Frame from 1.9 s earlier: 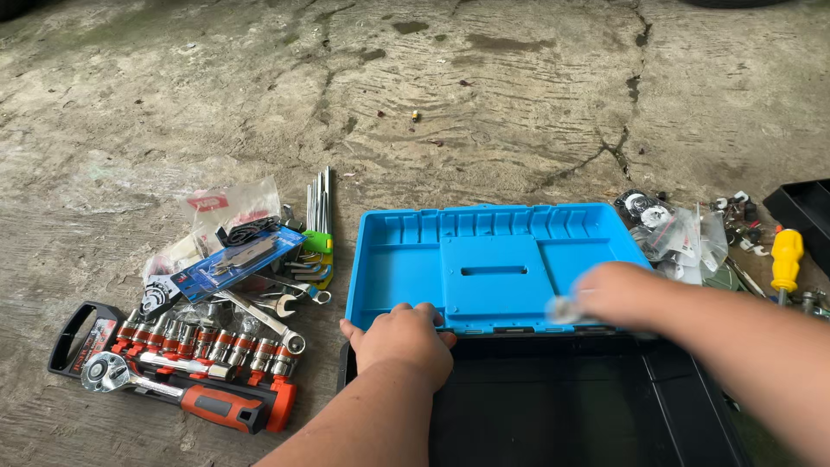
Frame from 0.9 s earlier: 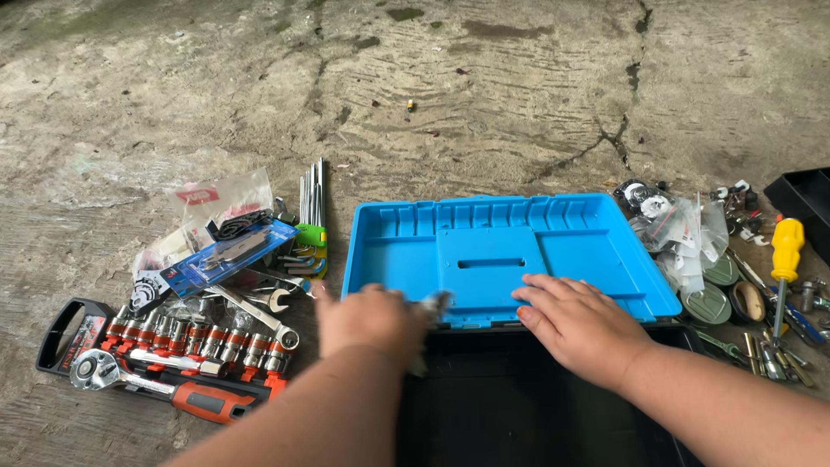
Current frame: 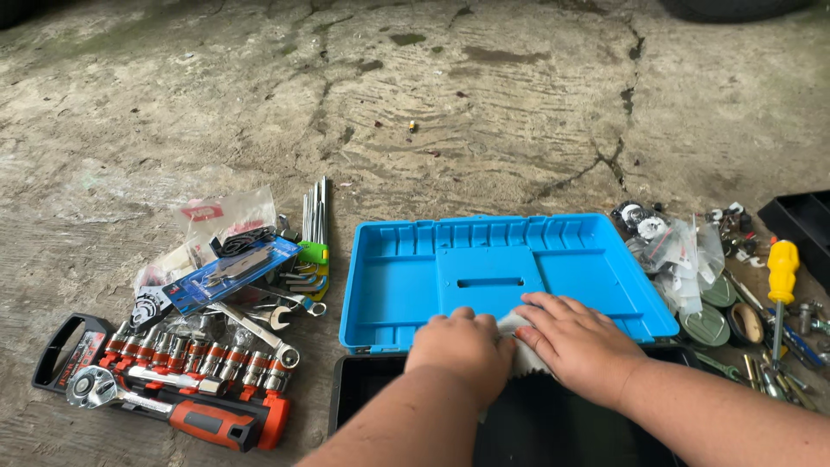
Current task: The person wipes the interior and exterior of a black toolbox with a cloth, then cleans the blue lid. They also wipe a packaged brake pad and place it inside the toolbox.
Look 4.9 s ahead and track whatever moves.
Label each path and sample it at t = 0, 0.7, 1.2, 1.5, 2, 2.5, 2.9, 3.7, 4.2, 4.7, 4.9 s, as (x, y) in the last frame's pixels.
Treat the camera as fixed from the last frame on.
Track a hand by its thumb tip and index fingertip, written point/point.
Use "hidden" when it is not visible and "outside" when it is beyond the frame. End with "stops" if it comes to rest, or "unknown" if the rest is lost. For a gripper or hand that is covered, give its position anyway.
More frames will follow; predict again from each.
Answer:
grey cloth: (519, 344) (506, 287) (537, 249) (446, 270) (496, 244) (554, 251) (544, 257) (605, 246) (581, 281) (533, 310) (564, 327)
left hand: (504, 347)/(481, 344) (475, 252)/(475, 269) (482, 329)/(445, 298) (488, 362)/(450, 304) unknown
right hand: (523, 333)/(516, 307) (539, 259)/(515, 267) (547, 275)/(544, 249) (480, 316)/(463, 287) (516, 296)/(494, 266) (571, 286)/(546, 255) (555, 261)/(535, 233) (603, 288)/(582, 257) (578, 259)/(561, 257) (537, 304)/(512, 297) (577, 340)/(546, 338)

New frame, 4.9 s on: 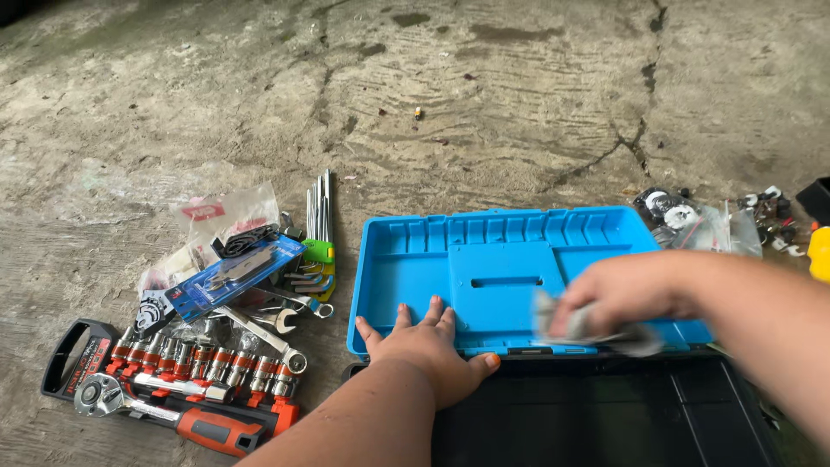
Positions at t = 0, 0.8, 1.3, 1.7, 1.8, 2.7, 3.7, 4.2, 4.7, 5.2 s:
grey cloth: (584, 324) (666, 342) (510, 271) (573, 254) (559, 256) (423, 197) (427, 242) (445, 306) (426, 380) (433, 354)
black toolbox with blue hinged lid: (532, 353) (528, 361) (537, 355) (536, 365) (537, 364) (534, 354) (531, 361) (535, 380) (537, 388) (537, 388)
left hand: (497, 358)/(450, 311) (493, 363)/(448, 314) (501, 367)/(454, 309) (502, 372)/(452, 316) (503, 372)/(452, 317) (425, 262)/(421, 215) (410, 299)/(433, 256) (421, 367)/(446, 319) (424, 392)/(402, 389) (425, 308)/(420, 317)
right hand: (598, 339)/(563, 337) (646, 350)/(612, 344) (507, 334)/(486, 283) (574, 299)/(551, 262) (568, 301)/(539, 268) (516, 310)/(516, 281) (521, 316)/(512, 286) (538, 351)/(537, 320) (571, 380)/(569, 336) (553, 370)/(552, 323)

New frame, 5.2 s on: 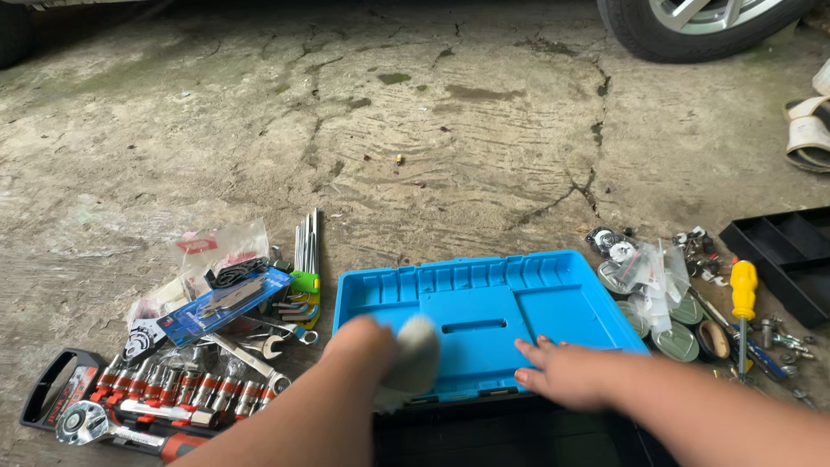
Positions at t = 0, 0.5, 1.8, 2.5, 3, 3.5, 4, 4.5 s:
grey cloth: (411, 361) (511, 301) (526, 320) (530, 322) (535, 297) (534, 300) (486, 326) (478, 289)
black toolbox with blue hinged lid: (499, 392) (505, 384) (501, 380) (503, 382) (505, 381) (504, 383) (488, 349) (482, 305)
left hand: (405, 320)/(400, 330) (463, 327)/(441, 298) (500, 389)/(441, 331) (503, 390)/(443, 327) (507, 388)/(446, 327) (506, 389)/(445, 328) (489, 361)/(432, 309) (430, 319)/(418, 305)
right hand: (513, 377)/(513, 339) (516, 314)/(520, 276) (537, 332)/(531, 319) (547, 330)/(552, 321) (547, 298)/(533, 277) (538, 295)/(528, 283) (505, 324)/(488, 319) (509, 322)/(487, 290)

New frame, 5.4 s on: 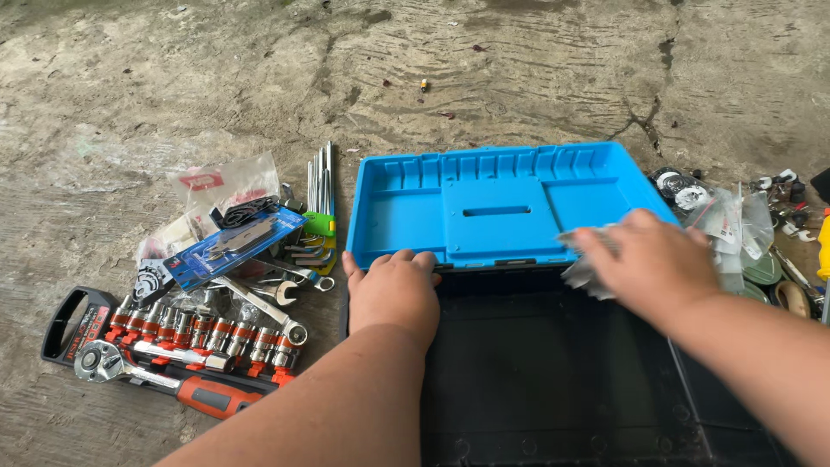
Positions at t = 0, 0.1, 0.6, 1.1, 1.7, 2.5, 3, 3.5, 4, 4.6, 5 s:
grey cloth: (586, 262) (534, 273) (530, 299) (534, 300) (531, 220) (516, 204) (540, 229) (570, 236) (587, 226) (611, 251) (501, 280)
black toolbox with blue hinged lid: (521, 267) (521, 269) (511, 282) (511, 283) (514, 285) (515, 291) (515, 291) (515, 289) (512, 289) (512, 296) (517, 291)
left hand: (427, 277)/(425, 278) (424, 279)/(424, 279) (413, 289)/(415, 290) (416, 288)/(417, 285) (437, 257)/(421, 250) (452, 276)/(426, 254) stops
right hand: (579, 243)/(607, 253) (526, 261)/(550, 262) (528, 275)/(540, 272) (532, 276)/(532, 272) (532, 264)/(527, 237) (513, 242)/(509, 216) (533, 241)/(526, 235) (564, 232)/(558, 220) (591, 253)/(585, 214) (647, 276)/(651, 269) (504, 273)/(500, 273)

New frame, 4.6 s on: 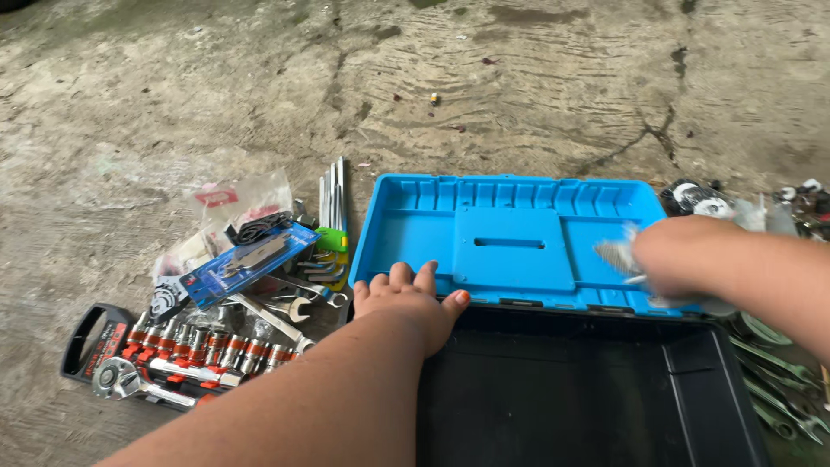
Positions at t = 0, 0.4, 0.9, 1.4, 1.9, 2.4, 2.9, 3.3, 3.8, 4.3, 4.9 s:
grey cloth: (625, 257) (511, 288) (459, 228) (466, 257) (472, 286) (495, 287) (507, 263) (476, 234) (427, 258) (428, 255) (424, 293)
black toolbox with blue hinged lid: (523, 306) (528, 301) (547, 299) (544, 302) (534, 304) (534, 311) (529, 307) (547, 310) (574, 325) stops
left hand: (464, 291)/(428, 262) (465, 287)/(429, 263) (513, 275)/(448, 209) (412, 259)/(395, 241) (484, 291)/(457, 298) (515, 293)/(479, 297) (515, 248)/(483, 272) (430, 197)/(438, 242) (393, 304)/(382, 274) (402, 308)/(388, 286) (406, 304)/(391, 282)
right hand: (663, 283)/(668, 276) (515, 282)/(510, 282) (486, 233)/(479, 225) (523, 292)/(517, 271) (513, 293)/(507, 268) (512, 296)/(508, 265) (517, 281)/(509, 254) (480, 258)/(475, 236) (445, 291)/(431, 260) (436, 295)/(424, 260) (465, 300)/(437, 295)

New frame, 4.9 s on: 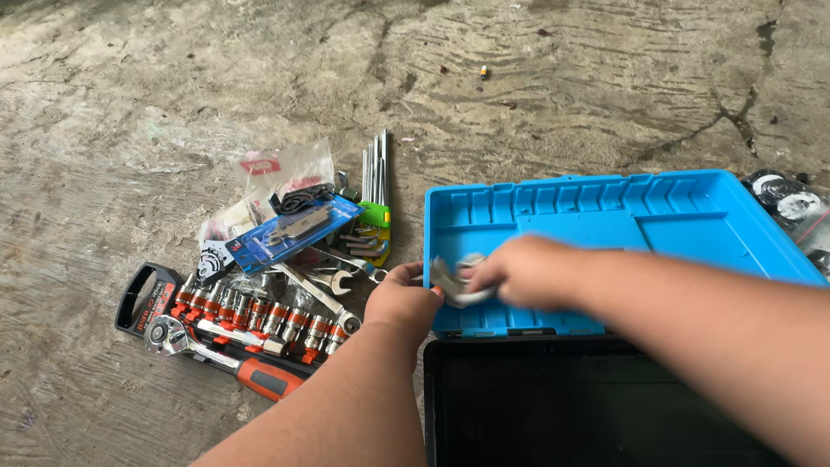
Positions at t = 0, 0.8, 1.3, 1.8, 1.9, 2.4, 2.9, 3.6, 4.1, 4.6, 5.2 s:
grey cloth: (460, 282) (609, 213) (589, 212) (697, 201) (712, 210) (559, 283) (641, 300) (542, 289) (498, 287) (641, 307) (644, 224)
left hand: (443, 293)/(425, 269) (439, 290)/(426, 266) (440, 288)/(426, 263) (430, 281)/(419, 275) (430, 277)/(418, 283) (420, 263)/(406, 270) stops
right hand: (504, 292)/(473, 284) (604, 242)/(603, 205) (611, 226)/(594, 204) (710, 260)/(697, 240) (724, 270)/(716, 260) (577, 324)/(547, 304) (649, 343)/(648, 325) (582, 335)/(556, 314) (521, 324)/(505, 311) (622, 302)/(624, 302) (637, 273)/(624, 236)

